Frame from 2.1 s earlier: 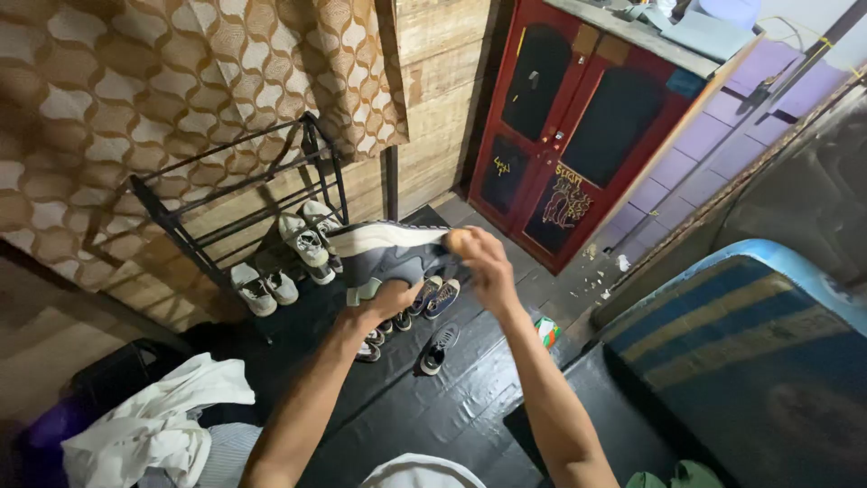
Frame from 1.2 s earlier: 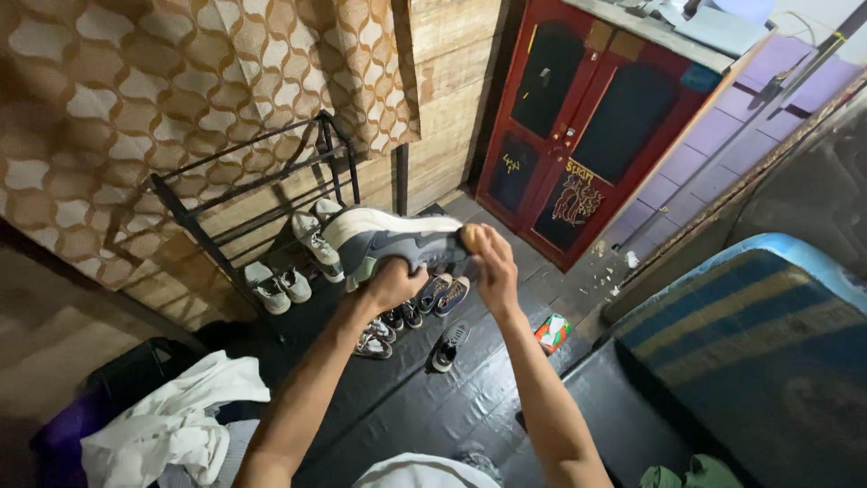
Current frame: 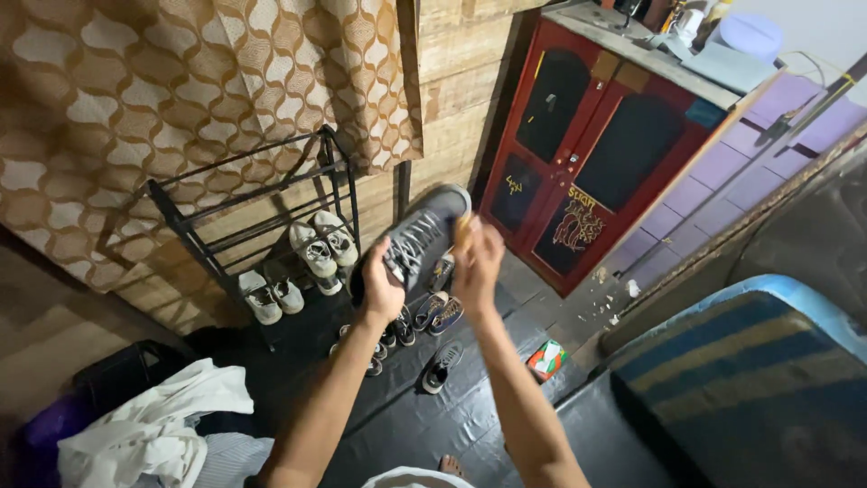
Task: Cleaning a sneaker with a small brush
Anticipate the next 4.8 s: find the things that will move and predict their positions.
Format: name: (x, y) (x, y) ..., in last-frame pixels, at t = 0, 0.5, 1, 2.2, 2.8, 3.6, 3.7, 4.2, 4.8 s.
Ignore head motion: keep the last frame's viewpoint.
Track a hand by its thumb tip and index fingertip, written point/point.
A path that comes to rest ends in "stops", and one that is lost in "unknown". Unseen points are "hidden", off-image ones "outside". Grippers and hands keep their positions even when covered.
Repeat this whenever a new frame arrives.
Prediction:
gray sneaker with white sole: (415, 244) (416, 237) (419, 237) (419, 240) (437, 232) (420, 206) (405, 197) (402, 223) (374, 215)
small wooden shoe brush: (462, 228) (468, 197) (484, 183) (476, 203) (466, 232) (442, 243) (432, 275) (433, 285) (442, 250)
left hand: (382, 239)/(400, 228) (411, 240)/(424, 257) (441, 264)/(432, 268) (469, 281)/(437, 275) (375, 237)/(404, 261) (358, 216)/(388, 196) (358, 210)/(376, 197) (362, 231)/(374, 220) (358, 271)/(369, 256)
right hand: (457, 252)/(470, 225) (479, 214)/(487, 181) (488, 206)/(481, 182) (498, 227)/(476, 200) (475, 256)/(465, 237) (440, 257)/(437, 242) (428, 290)/(438, 257) (426, 284)/(409, 259) (433, 222)/(408, 245)

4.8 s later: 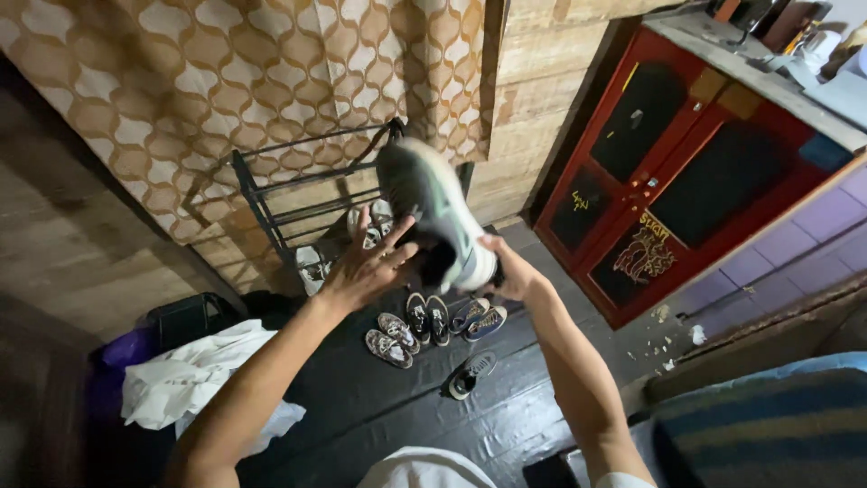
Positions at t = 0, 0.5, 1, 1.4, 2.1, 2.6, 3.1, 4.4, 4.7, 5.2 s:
gray sneaker with white sole: (431, 217) (405, 275) (393, 291) (379, 260) (396, 281) (356, 274) (358, 255) (346, 258) stops
small wooden shoe brush: (493, 263) (471, 210) (422, 202) (480, 317) (437, 319) (397, 288) (387, 261) (368, 260) stops
left hand: (407, 270)/(420, 257) (402, 249)/(396, 251) (400, 239)/(398, 255) (395, 268)/(386, 264) (398, 301)/(397, 301) (353, 293)/(341, 271) (361, 283)/(347, 261) (345, 283)/(338, 258) (349, 281)/(336, 259) (348, 278)/(345, 271)
right hand: (489, 234)/(460, 252) (473, 213)/(485, 194) (420, 218)/(440, 187) (485, 295)/(469, 311) (430, 306)/(424, 314) (383, 291)/(383, 296) (375, 263)/(374, 267) (356, 257)/(360, 266) (362, 264)/(362, 269) (358, 267)/(359, 265)

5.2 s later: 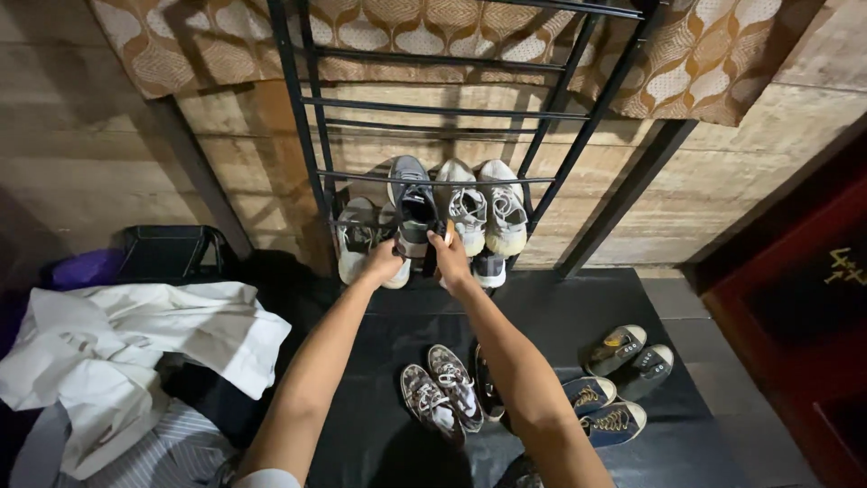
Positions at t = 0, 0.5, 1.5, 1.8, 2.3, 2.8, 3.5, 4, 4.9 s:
small wooden shoe brush: (448, 235) (429, 225) (536, 254) (627, 315) (717, 436) outside outside outside hidden
left hand: (407, 250)/(405, 238) (412, 260)/(394, 223) (469, 274)/(465, 273) (527, 314)/(520, 311) (575, 369)/(572, 365) (629, 451)/(630, 447) outside outside unknown
right hand: (430, 233)/(433, 233) (415, 227)/(427, 216) (523, 268)/(540, 238) (609, 325)/(632, 303) (694, 436)/(722, 436) outside outside outside unknown

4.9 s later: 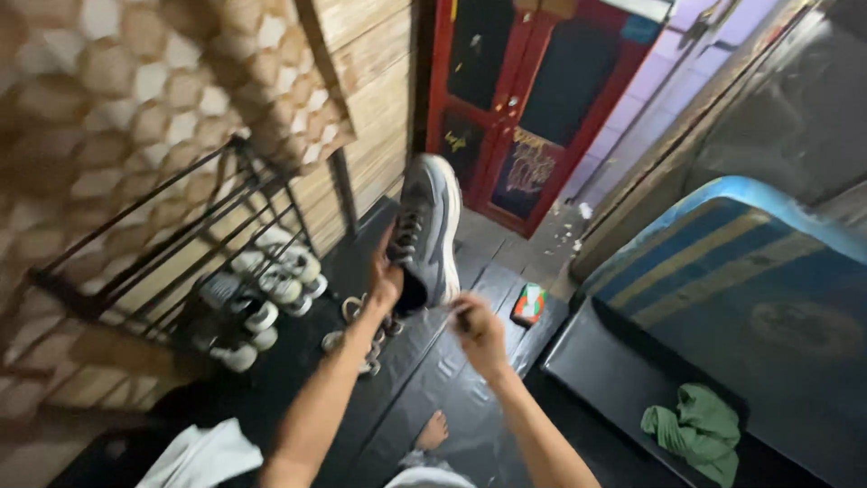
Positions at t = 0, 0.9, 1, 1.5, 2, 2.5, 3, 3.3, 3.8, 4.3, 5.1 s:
gray sneaker with white sole: (425, 233) (520, 314) (530, 314) (596, 301) (573, 291) (576, 287) (594, 279) (544, 276) (559, 292) (568, 311) (538, 312)
small wooden shoe brush: (463, 319) hidden hidden hidden hidden (502, 322) (505, 318) hidden hidden hidden hidden
left hand: (402, 249)/(392, 220) (466, 314)/(450, 296) (458, 291)/(457, 277) (503, 277)/(506, 273) (474, 280)/(476, 266) (478, 303)/(471, 286) (482, 297)/(476, 280) (454, 284)/(439, 285) (477, 316)/(477, 312) (522, 330)/(483, 318) (467, 326)/(459, 326)
right hand: (445, 330)/(463, 329) (507, 294)/(470, 296) (509, 296)/(475, 296) (539, 283)/(504, 286) (511, 271)/(476, 273) (500, 258)/(481, 248) (512, 257)/(496, 243) (518, 265)/(490, 252) (515, 271)/(474, 277) (514, 277)/(473, 285) (502, 289)/(477, 274)

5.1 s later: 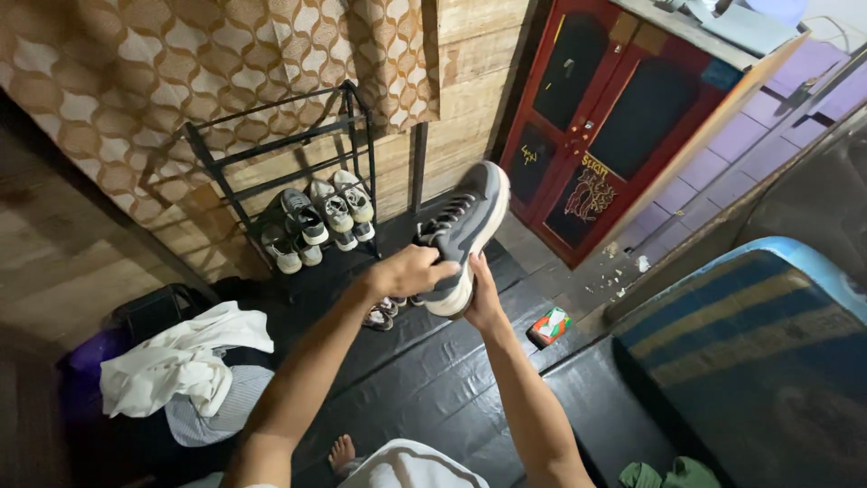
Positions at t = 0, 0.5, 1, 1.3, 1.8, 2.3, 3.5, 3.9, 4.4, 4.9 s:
gray sneaker with white sole: (461, 237) (418, 214) (417, 211) (450, 192) (493, 153) (507, 82) (574, 81) (594, 127) (593, 109) (587, 120)
small wooden shoe brush: hidden (467, 286) (529, 316) (566, 327) (569, 306) (545, 242) (638, 151) (629, 99) (616, 94) (629, 98)
left hand: (436, 273)/(432, 273) (392, 247)/(398, 247) (388, 250)/(387, 240) (414, 211)/(429, 205) (459, 173)/(478, 165) (465, 110)/(486, 107) (560, 96)/(560, 106) (585, 123)/(572, 140) (579, 115)/(563, 128) (582, 136)/(564, 140)
right hand: (474, 255)/(462, 241) (472, 252)/(479, 229) (552, 287)/(541, 297) (573, 311)/(557, 307) (577, 292)/(558, 293) (551, 231)/(545, 233) (627, 158)/(640, 142) (636, 115)/(633, 114) (625, 111)/(636, 81) (623, 121)/(627, 90)

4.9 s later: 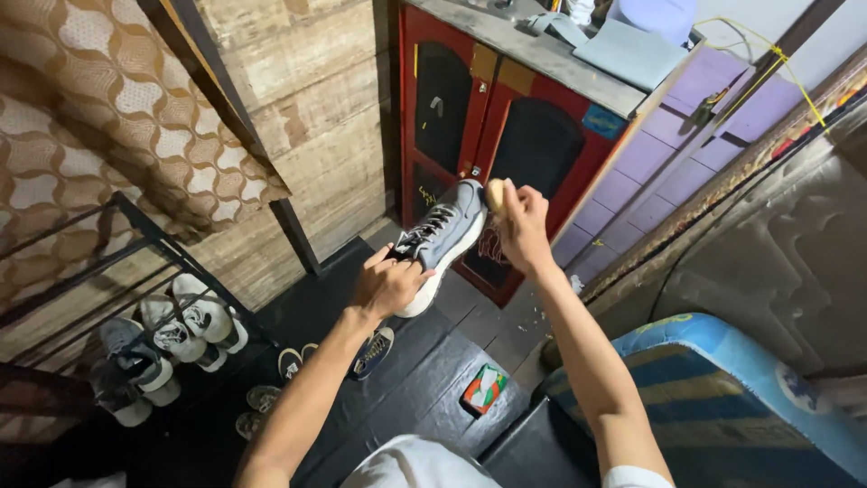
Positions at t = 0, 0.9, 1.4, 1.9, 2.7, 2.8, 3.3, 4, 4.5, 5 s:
gray sneaker with white sole: (439, 244) (433, 246) (428, 255) (419, 265) (408, 256) (412, 261) (418, 243) (375, 263) (327, 354) (266, 475)
small wooden shoe brush: (494, 197) (455, 244) (461, 223) (464, 211) (424, 274) (449, 236) (447, 245) (391, 275) (402, 337) (376, 442)
left hand: (433, 271)/(412, 277) (426, 273)/(405, 281) (425, 278)/(403, 286) (408, 276)/(389, 286) (390, 267)/(382, 278) (396, 265)/(387, 278) (399, 251)/(384, 267) (366, 291)/(355, 300) (295, 430)/(287, 419) outside
right hand: (494, 226)/(487, 190) (484, 255)/(473, 227) (468, 252)/(457, 221) (470, 233)/(469, 199) (431, 309)/(416, 290) (450, 268)/(435, 255) (451, 273)/(446, 253) (394, 299)/(402, 260) (381, 338)/(379, 332) (342, 440)/(350, 427)

